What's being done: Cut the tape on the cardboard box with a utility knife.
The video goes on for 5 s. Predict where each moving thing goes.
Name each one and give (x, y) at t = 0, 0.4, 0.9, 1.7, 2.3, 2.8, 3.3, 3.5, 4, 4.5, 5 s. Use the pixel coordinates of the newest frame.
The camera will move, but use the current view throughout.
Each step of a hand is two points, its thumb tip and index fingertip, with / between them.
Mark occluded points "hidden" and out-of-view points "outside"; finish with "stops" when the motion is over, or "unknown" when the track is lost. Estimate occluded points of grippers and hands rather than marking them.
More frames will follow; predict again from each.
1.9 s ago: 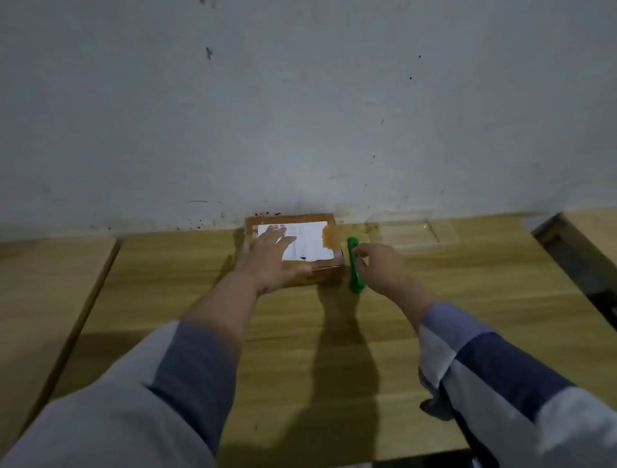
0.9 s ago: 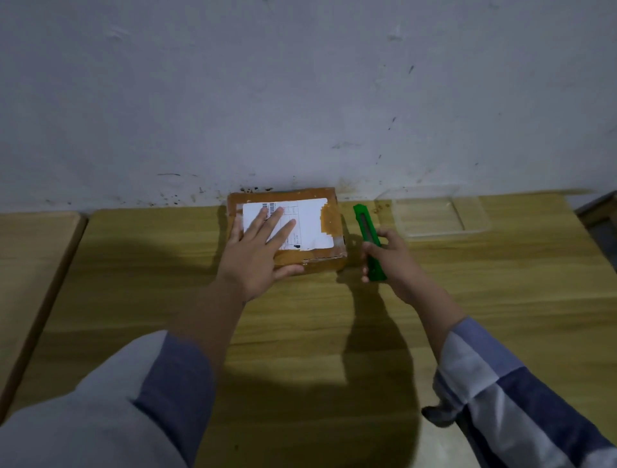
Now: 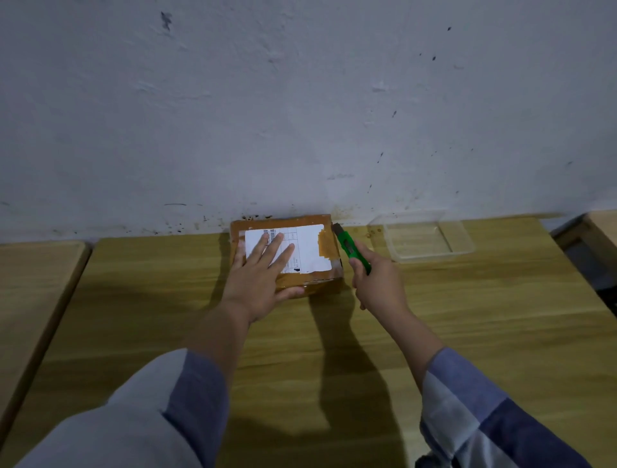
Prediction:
brown cardboard box with white label: (286, 254) (286, 254) (286, 254) (288, 254) (287, 280) (311, 288) stops
green utility knife: (355, 254) (352, 249) (343, 245) (365, 280) (360, 261) (370, 261) (356, 273) (356, 271) (355, 269) (350, 266) (345, 263)
left hand: (304, 285)/(292, 239) (306, 285)/(293, 238) (308, 281)/(294, 238) (308, 282)/(293, 238) (317, 292)/(304, 252) (333, 285)/(318, 248) (333, 280)/(316, 245) (331, 279)/(316, 245) (336, 281)/(316, 246) (303, 317)/(314, 246) (327, 287)/(317, 245)
right hand: (352, 257)/(356, 237) (348, 251)/(353, 232) (353, 258)/(343, 229) (364, 287)/(367, 255) (339, 271)/(371, 242) (370, 271)/(374, 238) (360, 286)/(361, 251) (359, 278)/(362, 248) (358, 279)/(358, 244) (343, 286)/(353, 240) (349, 296)/(356, 253)

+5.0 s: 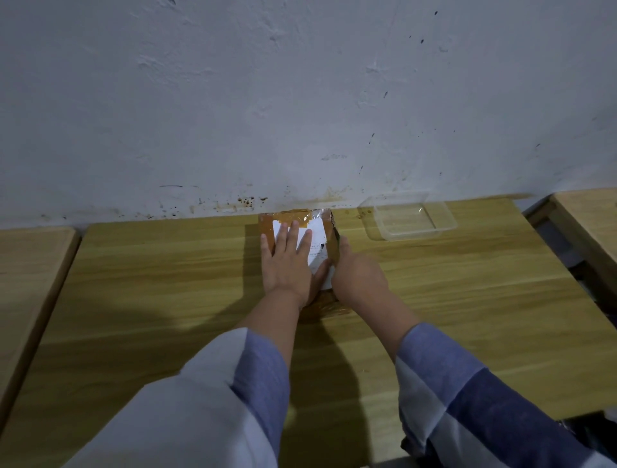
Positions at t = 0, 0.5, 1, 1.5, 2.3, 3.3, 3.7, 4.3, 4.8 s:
green utility knife: (337, 237) (344, 265) (353, 274) (355, 283) (372, 245) (369, 251) (363, 252) (367, 277) (365, 264)
left hand: (320, 262)/(309, 223) (328, 255)/(308, 224) (327, 257)/(306, 227) (328, 259)/(304, 229) (344, 286)/(339, 248) (323, 277)/(337, 230) (336, 259)/(337, 231) (361, 251)/(337, 226) (355, 247)/(336, 221)
right hand: (342, 268)/(348, 228) (351, 292)/(354, 248) (346, 290)/(352, 244) (370, 331)/(361, 278) (367, 252)/(375, 221) (368, 271)/(375, 237) (363, 285)/(371, 246) (369, 305)/(378, 256) (369, 303)/(375, 257)

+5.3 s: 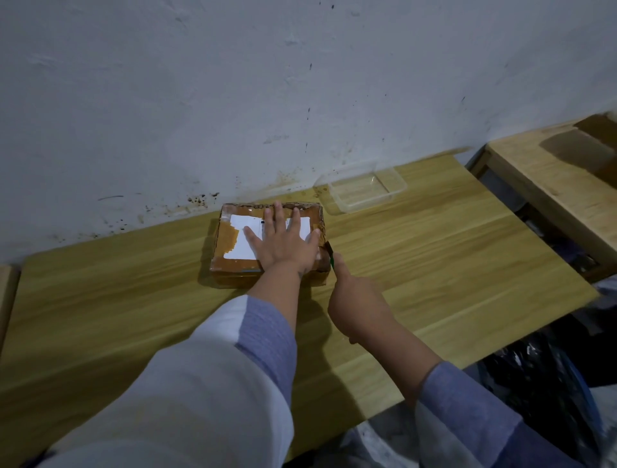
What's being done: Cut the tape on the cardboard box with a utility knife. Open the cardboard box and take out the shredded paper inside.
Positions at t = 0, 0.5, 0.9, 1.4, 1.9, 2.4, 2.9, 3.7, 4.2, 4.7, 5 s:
brown cardboard box with white label: (271, 243) (271, 243) (271, 243) (271, 243) (271, 243) (260, 255) (249, 270) (248, 270) (254, 270) (228, 276) (208, 288)
green utility knife: (332, 259) (348, 267) (332, 249) (329, 254) (340, 280) (361, 272) (336, 249) (313, 221) stops
left hand: (316, 228)/(294, 206) (315, 228)/(294, 207) (312, 229)/(293, 207) (314, 228)/(294, 206) (317, 232)/(297, 209) (308, 242)/(288, 218) (296, 253)/(280, 227) (295, 251)/(279, 225) (292, 262)/(278, 240) (243, 280)/(221, 257) (227, 319)/(187, 286)
right hand: (344, 297)/(340, 246) (354, 281)/(351, 242) (337, 266)/(338, 229) (338, 283)/(334, 236) (350, 303)/(342, 258) (362, 263)/(352, 265) (331, 252)/(335, 239) (298, 209)/(290, 200) (263, 224)/(261, 224) (263, 277)/(275, 267) (248, 285)/(260, 272)

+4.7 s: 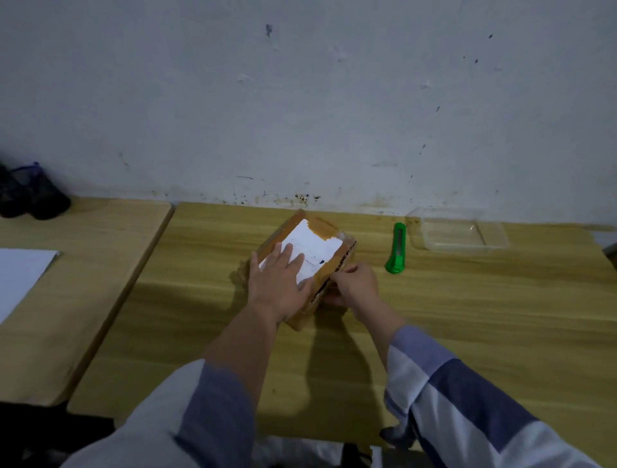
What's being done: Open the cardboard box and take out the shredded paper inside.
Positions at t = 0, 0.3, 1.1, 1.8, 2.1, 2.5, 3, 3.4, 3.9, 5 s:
brown cardboard box with white label: (302, 265) (282, 269) (277, 269) (275, 274) (283, 265) (287, 254) (290, 270) (289, 277) (289, 272) (289, 272)
large bunch of white shredded paper: hidden hidden hidden (280, 272) (280, 272) (280, 272) (280, 272) (280, 272) (288, 285) (342, 243)
left hand: (312, 272)/(302, 248) (289, 297)/(270, 261) (267, 300)/(235, 250) (236, 251)/(240, 238) (230, 222)/(229, 234) (238, 217)/(207, 181) (254, 235)/(239, 200) (257, 251)/(246, 225) (273, 313)/(286, 249) (331, 250)/(345, 200)
right hand: (329, 277)/(343, 272) (314, 278)/(329, 272) (296, 274)/(297, 277) (298, 245)/(301, 225) (323, 209)/(318, 173) (306, 207)/(308, 167) (320, 233)/(330, 199) (322, 248)/(330, 224) (302, 305)/(296, 248) (345, 242)/(350, 201)

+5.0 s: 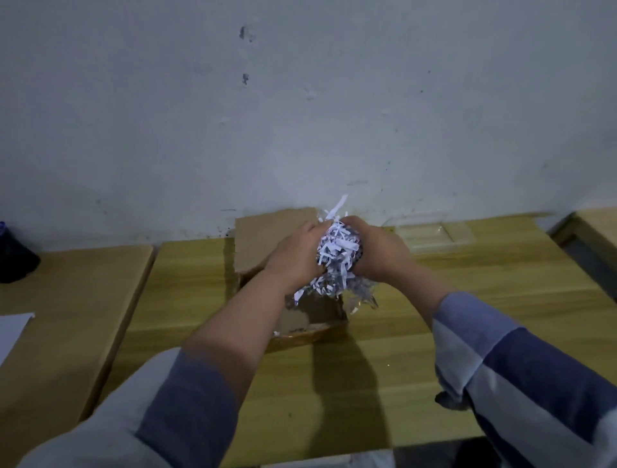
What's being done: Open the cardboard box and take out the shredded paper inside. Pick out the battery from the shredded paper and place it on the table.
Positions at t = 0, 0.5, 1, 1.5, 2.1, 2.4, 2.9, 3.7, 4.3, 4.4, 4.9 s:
large bunch of white shredded paper: (338, 257) (458, 296) (453, 307) stops
small clump of white paper shreds: hidden (289, 319) (289, 319) (289, 319) (289, 319) (289, 319) (289, 319) (289, 319) (289, 319) (289, 319) (269, 334)
left hand: (328, 266)/(335, 218) (445, 302)/(453, 260) (440, 313)/(441, 263) (376, 288)/(368, 263) (270, 304)/(248, 271) (261, 303)/(239, 270) (248, 300)/(238, 270) (244, 310)/(232, 273) (243, 313)/(232, 274) stops
right hand: (341, 256)/(339, 218) (470, 302)/(463, 263) (471, 307)/(459, 267) (402, 285)/(384, 262) (320, 298)/(310, 292) (307, 292)/(292, 278) (309, 310)/(304, 301) (308, 305)/(293, 290) (317, 315)/(307, 311) (302, 321)/(293, 316) (283, 332)/(258, 307)

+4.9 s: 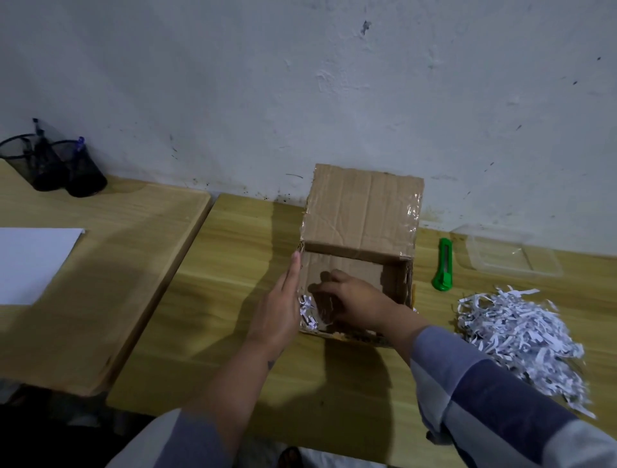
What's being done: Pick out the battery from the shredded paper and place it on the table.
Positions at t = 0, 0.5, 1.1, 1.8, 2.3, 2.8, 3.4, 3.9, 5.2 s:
small clump of white paper shreds: (308, 312) (306, 325) (436, 270) (429, 308) stops
left hand: (296, 291)/(293, 246) (297, 288)/(293, 247) (300, 283)/(301, 243) (311, 285)/(304, 246) (308, 289)/(298, 250) (309, 287)/(301, 249) (311, 274)/(305, 243) (364, 261)/(357, 235) (520, 345)/(519, 311)
right hand: (331, 317)/(310, 284) (313, 318)/(302, 319) (437, 279)/(440, 269) (344, 306)/(331, 295) (306, 315)/(300, 313) (335, 295)/(332, 293) (456, 315)/(447, 300) (469, 313)/(455, 304) (582, 358)/(569, 343)

